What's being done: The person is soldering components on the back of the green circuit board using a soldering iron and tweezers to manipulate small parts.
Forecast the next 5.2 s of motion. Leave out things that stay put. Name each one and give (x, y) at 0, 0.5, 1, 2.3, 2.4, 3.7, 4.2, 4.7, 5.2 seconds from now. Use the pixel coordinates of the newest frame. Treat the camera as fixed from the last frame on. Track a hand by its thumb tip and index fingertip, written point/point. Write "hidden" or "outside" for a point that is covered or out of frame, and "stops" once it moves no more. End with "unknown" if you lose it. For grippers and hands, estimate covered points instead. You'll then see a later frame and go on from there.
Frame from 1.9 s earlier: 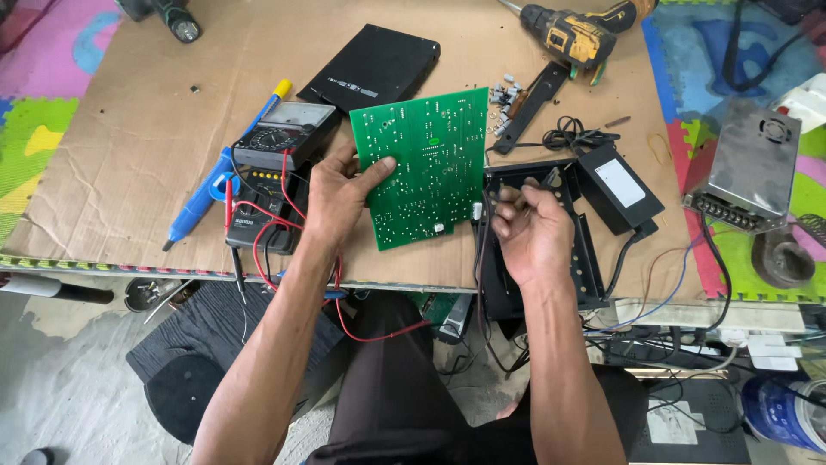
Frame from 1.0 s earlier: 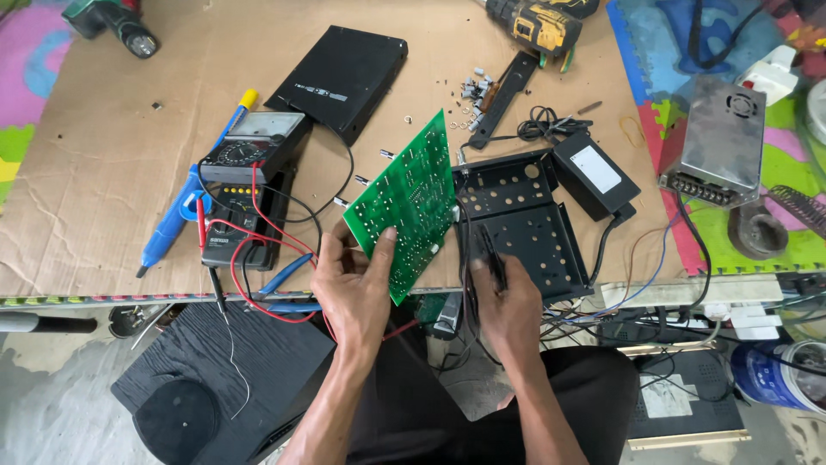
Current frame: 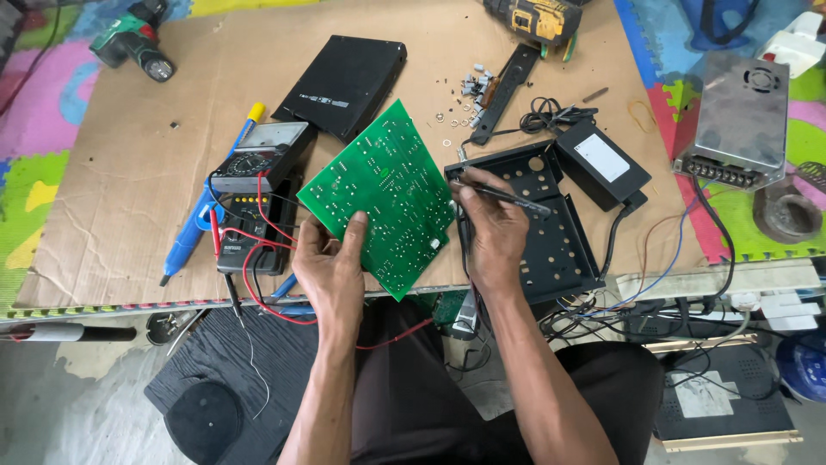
metal tweezers: (503, 196) (489, 183) (488, 180) (478, 168) stops
left hand: (364, 214)/(343, 212) (372, 205)/(347, 200) (366, 202)/(347, 200) (373, 205)/(355, 203) (374, 206)/(356, 205) (376, 201)/(357, 197) (377, 211)/(355, 198) (380, 213)/(351, 191) (375, 215)/(346, 192)
right hand: (460, 189)/(467, 173) (445, 185)/(457, 171) (445, 184)/(452, 170) (441, 177)/(442, 171) stops

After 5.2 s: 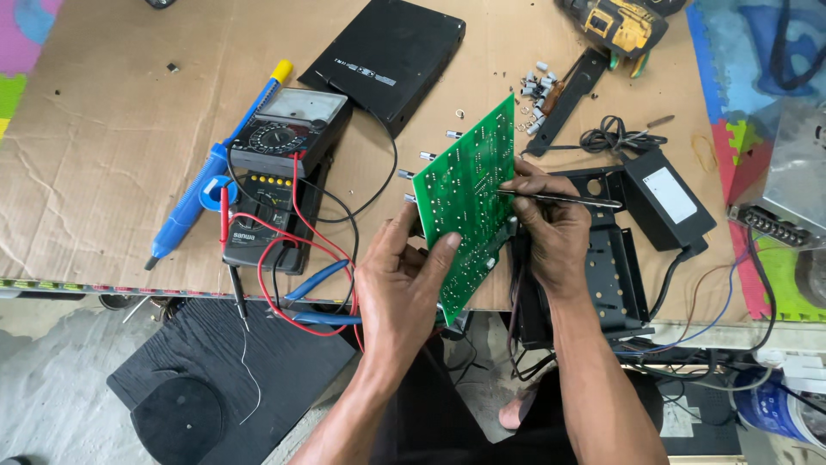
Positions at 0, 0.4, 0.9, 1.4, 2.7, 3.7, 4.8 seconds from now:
large green circuit board: (469, 207) (466, 206) (457, 187) (454, 192) (441, 181) (466, 203) (477, 213)
metal tweezers: (560, 198) (557, 195) (540, 195) (577, 196) (645, 199) (561, 198) (584, 208)
maroon audio cable: (515, 304) (515, 304) (420, 233) (428, 235) (430, 237) (422, 236) (540, 307)
left hand: (455, 239)/(415, 202) (450, 244)/(411, 202) (458, 267)/(415, 221) (459, 264)/(420, 225) (447, 244)/(416, 220) (464, 272)/(431, 234) (453, 263)/(413, 227)
right hand: (516, 196)/(523, 192) (512, 195)/(520, 190) (503, 201)/(512, 193) (510, 207)/(528, 191) (541, 229)/(535, 222) (514, 205)/(527, 197) (539, 210)/(543, 198)

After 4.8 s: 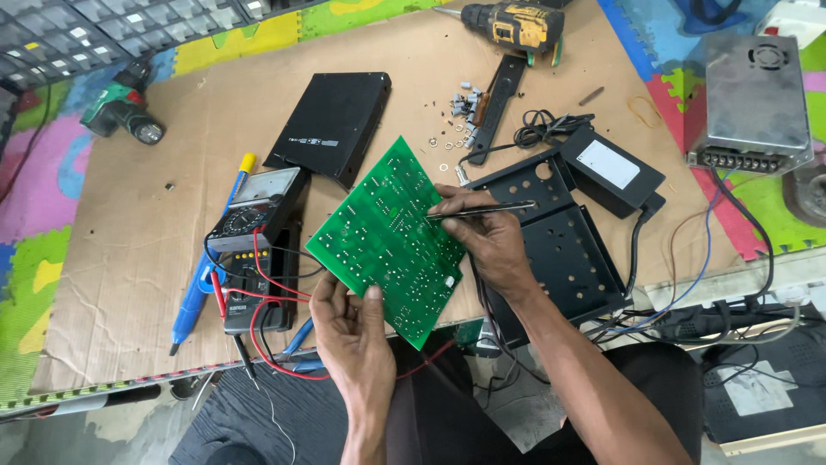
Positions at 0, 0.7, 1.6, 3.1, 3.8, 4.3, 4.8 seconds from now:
metal tweezers: (483, 211) (479, 213) (476, 216) (473, 216) (473, 217) (475, 218) (629, 228)
left hand: (373, 291)/(338, 269) (363, 283)/(333, 259) (362, 283)/(337, 262) (362, 285)/(339, 264) (364, 285)/(339, 261) (363, 285)/(336, 261) (351, 258)/(326, 227)
right hand: (445, 224)/(444, 212) (443, 224)/(441, 211) (444, 223)/(439, 214) (442, 223)/(435, 214) (441, 224)/(436, 214) (440, 225)/(437, 212) (579, 242)/(575, 228)

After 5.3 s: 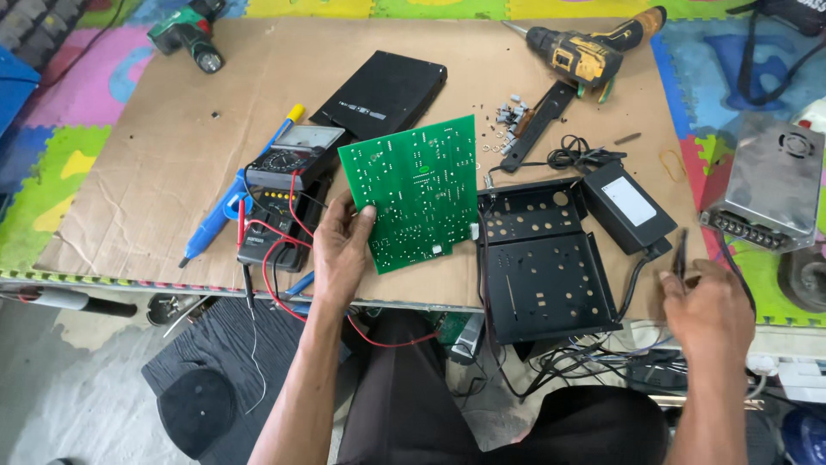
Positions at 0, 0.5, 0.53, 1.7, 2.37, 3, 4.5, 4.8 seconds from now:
large green circuit board: (413, 194) (410, 195) (409, 194) (414, 201) (414, 184) (428, 181) (439, 215) (427, 230)
maroon audio cable: (485, 284) (485, 284) (485, 284) (485, 284) (485, 284) (489, 263) (483, 127) (467, 156)
left hand: (371, 209)/(363, 184) (374, 211)/(365, 198) (374, 211)/(365, 199) (381, 227)/(385, 217) (379, 204)/(385, 190) (394, 201)/(399, 187) (371, 229)/(381, 211) (365, 233)/(379, 216)
right hand: (665, 277)/(697, 267) (479, 197)/(469, 177) (478, 197)/(469, 177) (514, 354)/(515, 321) (505, 343)/(509, 312) (473, 289)/(500, 261) (523, 161)/(518, 165) (504, 224)/(498, 228)

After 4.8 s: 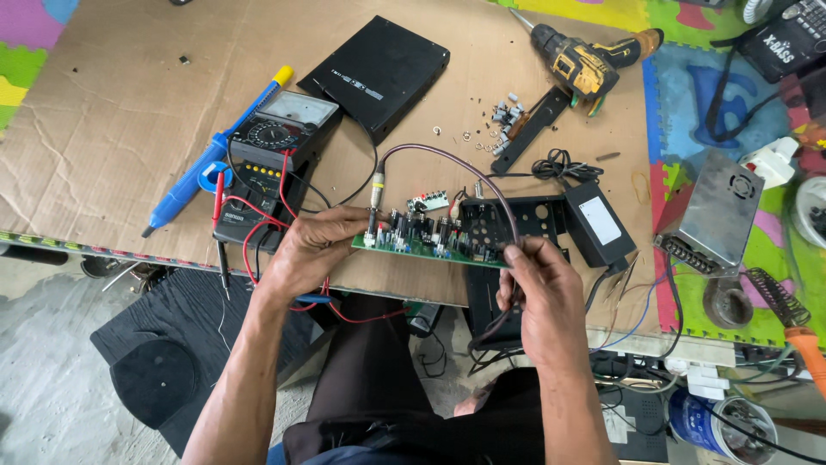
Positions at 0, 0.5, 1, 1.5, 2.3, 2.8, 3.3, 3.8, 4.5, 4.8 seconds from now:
large green circuit board: (432, 245) (414, 283) (412, 296) (406, 280) stops
maroon audio cable: (475, 172) (467, 227) (443, 283) (429, 283) (401, 283) (399, 282) (391, 282) (357, 283) (363, 280) (376, 277)
thin black audio cable: hidden hidden hidden (445, 254) (427, 288) (413, 280) (411, 285) (390, 275) (404, 263) (404, 263)
left hand: (368, 239)/(384, 225) (363, 267)/(381, 271) (352, 304)/(379, 299) (335, 291)/(373, 287) (366, 351)/(383, 346) (394, 355)/(405, 360) (388, 362)/(389, 349) (337, 325)/(339, 322) (353, 324)/(344, 294) (348, 346)/(342, 291)
right hand: (509, 254)/(501, 253) (475, 346)/(480, 322) (458, 368)/(468, 354) (444, 360)/(461, 348) (390, 345)/(380, 323) (413, 353)/(410, 316) (451, 358)/(433, 356) (454, 347)/(439, 363) (459, 343)/(443, 357) (485, 326)/(470, 355)

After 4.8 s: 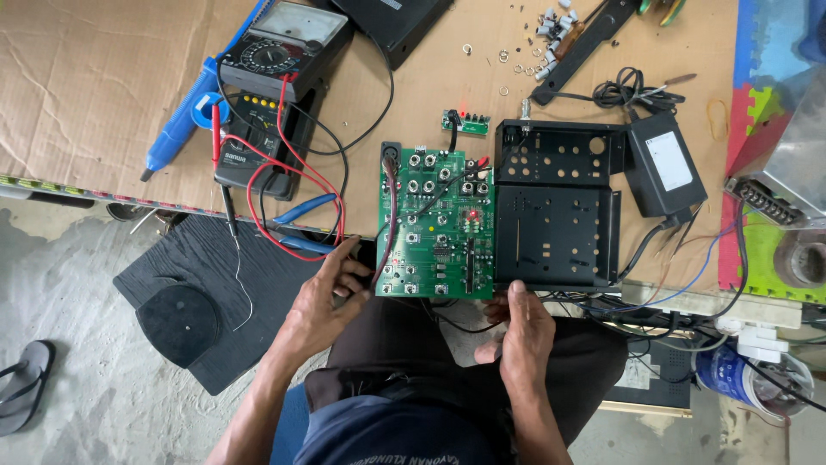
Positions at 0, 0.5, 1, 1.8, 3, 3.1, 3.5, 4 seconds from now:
left hand: (365, 298)/(358, 239) (373, 288)/(379, 265) (468, 276)/(462, 212) (443, 256)/(471, 179) (456, 261)/(469, 182) (456, 263)/(469, 182) (451, 266)/(467, 188) (452, 258)/(462, 185)
right hand: (518, 281)/(498, 311) (526, 274)/(505, 301) (508, 301)/(500, 301) (487, 286)/(516, 258) (461, 307)/(484, 285) stops

